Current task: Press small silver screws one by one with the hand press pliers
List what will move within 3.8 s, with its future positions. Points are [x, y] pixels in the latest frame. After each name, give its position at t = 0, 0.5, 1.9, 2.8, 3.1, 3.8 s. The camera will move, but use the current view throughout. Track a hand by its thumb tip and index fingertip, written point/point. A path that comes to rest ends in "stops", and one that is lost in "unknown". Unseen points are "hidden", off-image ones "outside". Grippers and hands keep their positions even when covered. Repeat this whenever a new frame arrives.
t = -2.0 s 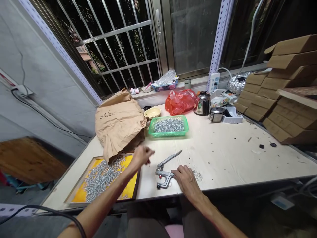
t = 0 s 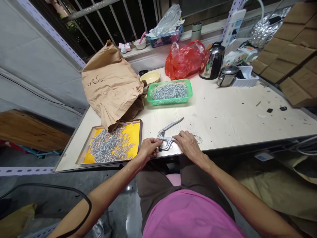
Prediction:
silver hand press pliers: [167, 138] [168, 138] [167, 141] [174, 138] [174, 137] [166, 139]
left hand: [165, 142]/[161, 144] [165, 144]/[160, 147] [167, 150]/[160, 152] [175, 142]/[173, 136] [175, 139]/[172, 137] [189, 154]/[187, 143]
right hand: [175, 140]/[173, 138] [176, 140]/[174, 138] [174, 144]/[173, 129] [179, 139]/[179, 137] [178, 137]/[179, 137] [177, 125]/[178, 125]

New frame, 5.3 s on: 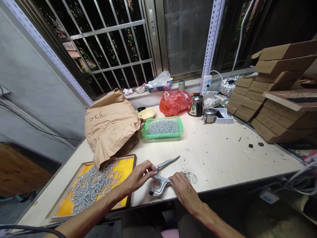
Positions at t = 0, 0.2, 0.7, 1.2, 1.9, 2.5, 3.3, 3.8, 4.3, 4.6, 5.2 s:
silver hand press pliers: [162, 178] [161, 179] [164, 181] [165, 182] [164, 180] [164, 180] [166, 180] [173, 178] [173, 180] [173, 177] [163, 181]
small silver screw: [156, 172] [152, 127] hidden hidden hidden hidden hidden hidden hidden hidden hidden
small silver screw: hidden hidden hidden [126, 184] [158, 187] [158, 191] hidden hidden hidden hidden hidden
left hand: [155, 170]/[155, 172] [152, 133]/[153, 131] [125, 171]/[127, 173] [124, 188]/[126, 190] [160, 186]/[157, 191] [162, 192]/[156, 195] [166, 188]/[164, 179] [173, 186]/[174, 171] [175, 185]/[174, 179] [175, 185]/[174, 172] [187, 208]/[185, 191]
right hand: [174, 183]/[169, 182] [173, 184]/[169, 183] [174, 188]/[171, 184] [174, 189]/[172, 185] [174, 182]/[173, 183] [173, 185]/[170, 162] [175, 184]/[175, 174] [178, 184]/[178, 175] [178, 182]/[178, 182] [177, 182]/[177, 172] [174, 168]/[175, 168]

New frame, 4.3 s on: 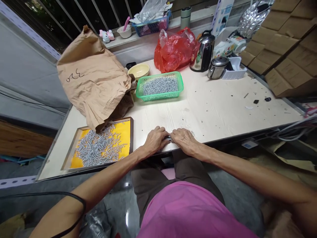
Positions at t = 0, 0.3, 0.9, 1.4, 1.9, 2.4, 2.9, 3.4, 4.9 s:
silver hand press pliers: [168, 138] [169, 135] [158, 139] [159, 142] [158, 140] [161, 139] stops
small silver screw: hidden hidden hidden [152, 149] [143, 129] hidden hidden hidden hidden
small silver screw: hidden hidden hidden hidden hidden hidden [120, 142] [149, 143] [155, 147]
left hand: [170, 141]/[169, 137] [170, 142]/[170, 131] [181, 157]/[179, 145] [151, 148]/[150, 150] [144, 128]/[143, 132] [129, 120]/[131, 121] [118, 141]/[119, 142] [149, 142]/[148, 145] [158, 148]/[152, 151]
right hand: [173, 139]/[173, 139] [172, 139]/[173, 131] [169, 128]/[171, 128] [168, 144]/[169, 144] [168, 141]/[167, 143] [171, 142]/[169, 142] [170, 144]/[169, 144] [170, 142]/[170, 142] [170, 144]/[167, 129]

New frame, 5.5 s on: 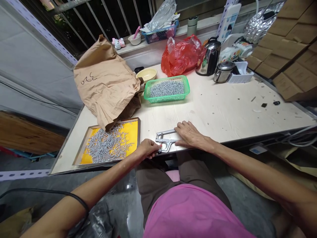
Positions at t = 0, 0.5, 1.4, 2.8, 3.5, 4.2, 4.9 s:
silver hand press pliers: [167, 139] [175, 136] [174, 135] [166, 138] [169, 132] stops
small silver screw: hidden hidden hidden [132, 141] [164, 137] stops
left hand: [162, 146]/[157, 152] [174, 143]/[175, 131] [178, 143]/[178, 135] [133, 142]/[134, 144] [166, 136]/[162, 139] [167, 139]/[162, 141] [167, 139]/[162, 141]
right hand: [176, 144]/[177, 133] [179, 145]/[179, 132] [180, 136]/[180, 131] [173, 140]/[175, 142] [178, 131]/[179, 133] [179, 131]/[179, 133] [177, 135]/[172, 117]

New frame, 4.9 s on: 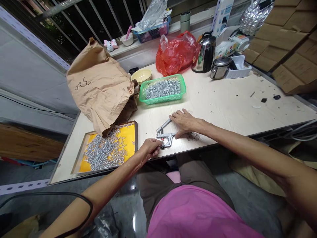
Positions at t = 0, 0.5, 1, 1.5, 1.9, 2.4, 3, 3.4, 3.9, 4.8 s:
silver hand press pliers: [166, 134] [167, 134] [172, 132] [173, 131] [172, 130] [165, 134] stops
left hand: [165, 142]/[160, 145] [163, 140]/[161, 141] [172, 139]/[172, 126] [175, 135]/[172, 135] [173, 136]/[173, 131] [153, 136]/[154, 138] [162, 141]/[160, 144] [188, 147]/[184, 134] [191, 150]/[185, 136] [160, 143]/[157, 147]
right hand: [175, 137]/[170, 119] [175, 136]/[176, 127] [176, 138]/[175, 128] [176, 132]/[178, 133] [175, 134]/[175, 129] [179, 132]/[178, 132] [177, 133]/[177, 133] [172, 122]/[170, 121] [168, 116]/[167, 118] [179, 134]/[175, 132]

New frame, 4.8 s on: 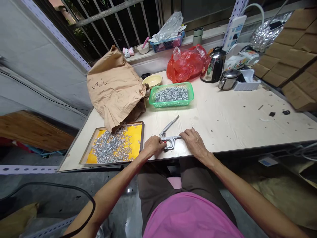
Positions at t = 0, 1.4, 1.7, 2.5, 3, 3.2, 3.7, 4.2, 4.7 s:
small silver screw: [165, 145] [152, 124] [151, 101] hidden hidden hidden hidden hidden hidden
small silver screw: hidden hidden hidden hidden hidden [137, 143] [159, 144] [165, 145] [166, 145]
left hand: [164, 144]/[161, 147] [151, 126]/[153, 124] [151, 101]/[149, 97] [139, 146]/[141, 145] [138, 144]/[138, 146] [135, 143]/[136, 145] [158, 143]/[156, 147] [166, 144]/[163, 149] [171, 145]/[164, 148]

